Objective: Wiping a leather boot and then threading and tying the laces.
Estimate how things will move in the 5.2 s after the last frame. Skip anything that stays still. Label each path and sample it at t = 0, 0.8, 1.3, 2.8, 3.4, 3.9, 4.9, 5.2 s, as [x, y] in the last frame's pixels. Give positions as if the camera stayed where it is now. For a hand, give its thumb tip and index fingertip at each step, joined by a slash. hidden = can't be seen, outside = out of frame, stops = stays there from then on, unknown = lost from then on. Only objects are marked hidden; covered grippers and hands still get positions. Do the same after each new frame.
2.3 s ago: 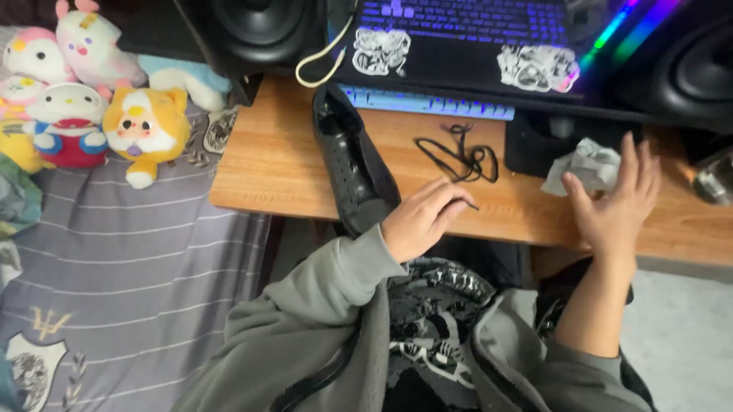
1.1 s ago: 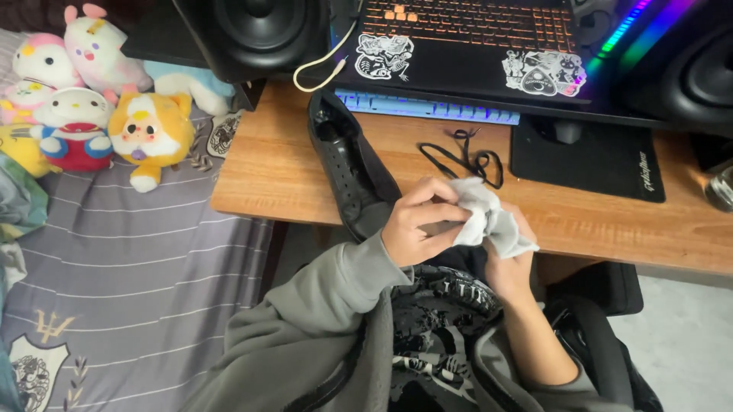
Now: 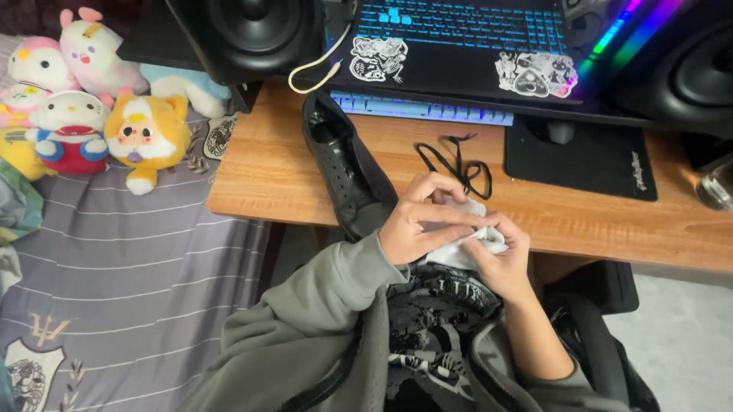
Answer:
white wipe: [470, 238] [454, 237] [452, 245] [446, 252] stops
left hand: [473, 229]/[482, 216] [465, 214]/[465, 207] [473, 229]/[464, 224] [472, 226]/[457, 222] [467, 224]/[469, 222] [469, 231]/[462, 225] [474, 230]/[469, 229] [470, 232]/[467, 230]
right hand: [462, 239]/[476, 234] [482, 226]/[488, 218] [483, 225]/[488, 219] [475, 219]/[476, 217] [478, 221]/[478, 210] [469, 230]/[469, 224] [495, 223]/[498, 221] [533, 210]/[534, 216]

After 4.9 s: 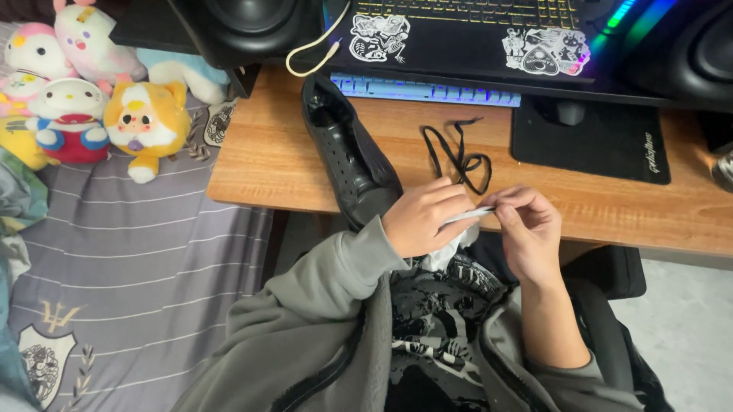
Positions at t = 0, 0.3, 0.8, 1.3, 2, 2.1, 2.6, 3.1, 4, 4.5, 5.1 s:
black shoelace: [462, 161] [461, 162] [460, 168] [458, 193] [493, 219] [493, 218] [481, 191] [475, 203] [521, 186] [476, 198] [477, 197]
white wipe: [451, 240] [454, 239] [462, 239] [455, 241] [447, 246] [445, 246] [438, 233] [437, 240] [438, 243] [436, 238] [443, 235]
left hand: [476, 216]/[472, 216] [472, 218]/[470, 216] [473, 226]/[471, 220] [473, 225]/[464, 222] [473, 229]/[457, 224] [470, 229]/[458, 223] [458, 205]/[444, 203] [456, 208]/[457, 206] [458, 217]/[446, 222] [461, 211]/[460, 208] [459, 209]/[462, 207]
right hand: [498, 208]/[501, 207] [537, 195]/[538, 201] [576, 196]/[576, 207] [609, 194]/[614, 204] [658, 180]/[659, 195] [662, 161]/[663, 169] [566, 162]/[588, 137] [466, 218]/[474, 219] [583, 151]/[580, 163] [482, 175]/[483, 172] [478, 194]/[484, 198]

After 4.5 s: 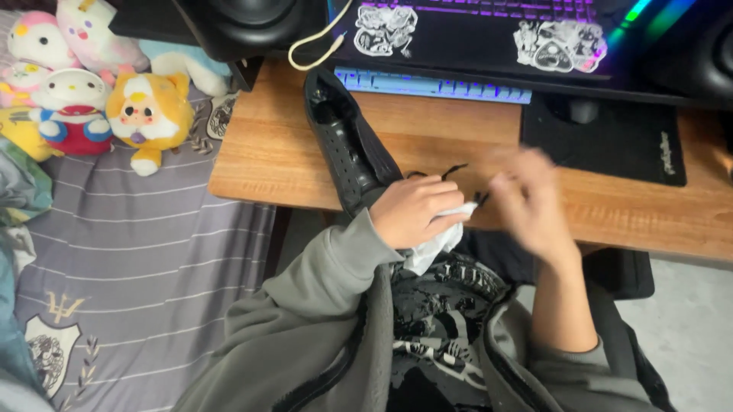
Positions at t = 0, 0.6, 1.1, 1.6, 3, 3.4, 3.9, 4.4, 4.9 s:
black shoelace: [480, 199] [482, 197] [521, 179] [488, 185] [518, 178] [503, 170] [519, 173] [508, 183] [515, 181]
white wipe: [439, 239] [445, 236] [443, 241] [446, 236] [442, 243] [440, 249] [442, 246] [443, 247] [435, 258]
left hand: [465, 212]/[464, 208] [462, 210]/[466, 208] [463, 222]/[457, 219] [459, 208]/[466, 205] [460, 224]/[457, 221] [456, 223]/[474, 212] [460, 216]/[455, 216] [459, 224]/[467, 219] [463, 239]/[440, 232]
right hand: [487, 176]/[488, 172] [482, 195]/[489, 199] [549, 132]/[546, 142] [507, 157]/[499, 150] [550, 130]/[550, 146] [512, 125]/[520, 121] [463, 200]/[459, 192] [530, 165]/[526, 165] [555, 130]/[552, 130]

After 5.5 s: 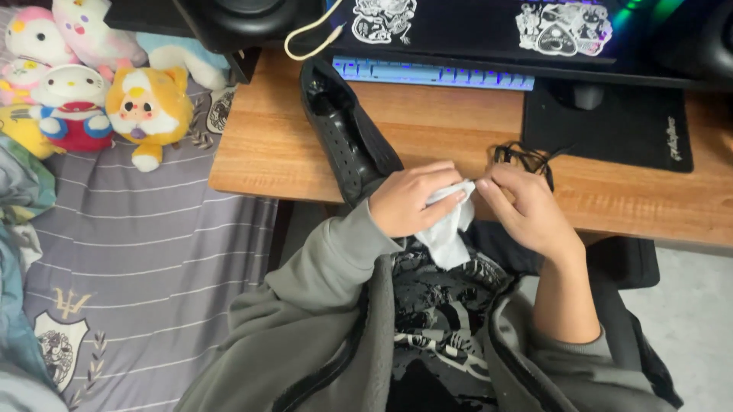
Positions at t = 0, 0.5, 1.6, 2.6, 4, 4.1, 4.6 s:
black leather shoe: [350, 138] [350, 138] [350, 138] [360, 146] [392, 156] stops
white wipe: [448, 227] [445, 225] [424, 255] [669, 131] [659, 160] stops
left hand: [461, 195]/[459, 196] [462, 203]/[473, 194] [458, 228]/[443, 231] [380, 143]/[373, 148] [423, 175]/[411, 181] [425, 179]/[416, 183] [424, 188]/[419, 183]
right hand: [484, 185]/[486, 201] [526, 153]/[516, 175] [661, 103]/[641, 119] [674, 143]/[732, 119] [436, 165]/[443, 160] [430, 165]/[441, 159] [433, 174]/[444, 171]

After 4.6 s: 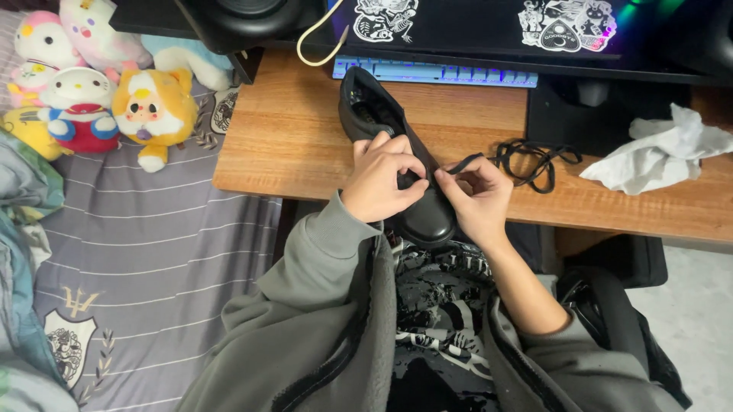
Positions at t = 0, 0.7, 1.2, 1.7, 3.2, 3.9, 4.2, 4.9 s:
black leather shoe: [399, 157] [399, 155] [397, 155] [396, 157] [396, 176] [397, 178] [390, 173] [391, 174]
black shoelace: [529, 162] [528, 162] [527, 165] [525, 164] [518, 171] [518, 171] [514, 168] [508, 182]
left hand: [426, 186]/[421, 182] [423, 180]/[420, 178] [417, 164]/[411, 169] [402, 192]/[397, 164] [434, 201]/[420, 197] [426, 204]/[419, 197] [412, 205]/[408, 200] [410, 208]/[411, 199]
right hand: [435, 172]/[446, 169] [434, 178]/[439, 178] [592, 155]/[570, 131] [605, 135]/[601, 130] [441, 183]/[432, 174] [440, 189]/[440, 187] [435, 205]/[437, 191] [425, 208]/[423, 212]

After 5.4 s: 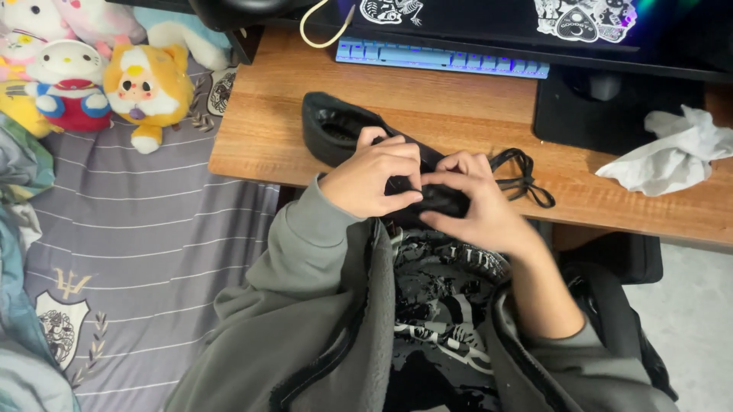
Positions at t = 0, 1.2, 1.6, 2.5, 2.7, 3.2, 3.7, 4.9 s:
black shoelace: [520, 177] [502, 171] [417, 151] [505, 193] [497, 193] [500, 195] [425, 161] [425, 161]
left hand: [417, 197]/[411, 192] [422, 172]/[406, 165] [419, 160]/[398, 165] [412, 159]/[399, 159] [409, 149]/[400, 153] [424, 154]/[411, 159] [417, 142]/[404, 149] [414, 142]/[399, 148]
right hand: [424, 217]/[421, 183] [423, 157]/[418, 156] [425, 153]/[418, 145] [426, 169]/[428, 166] [420, 157]/[420, 154] [420, 157]/[419, 154] [426, 249]/[444, 140] [425, 161]/[434, 129]

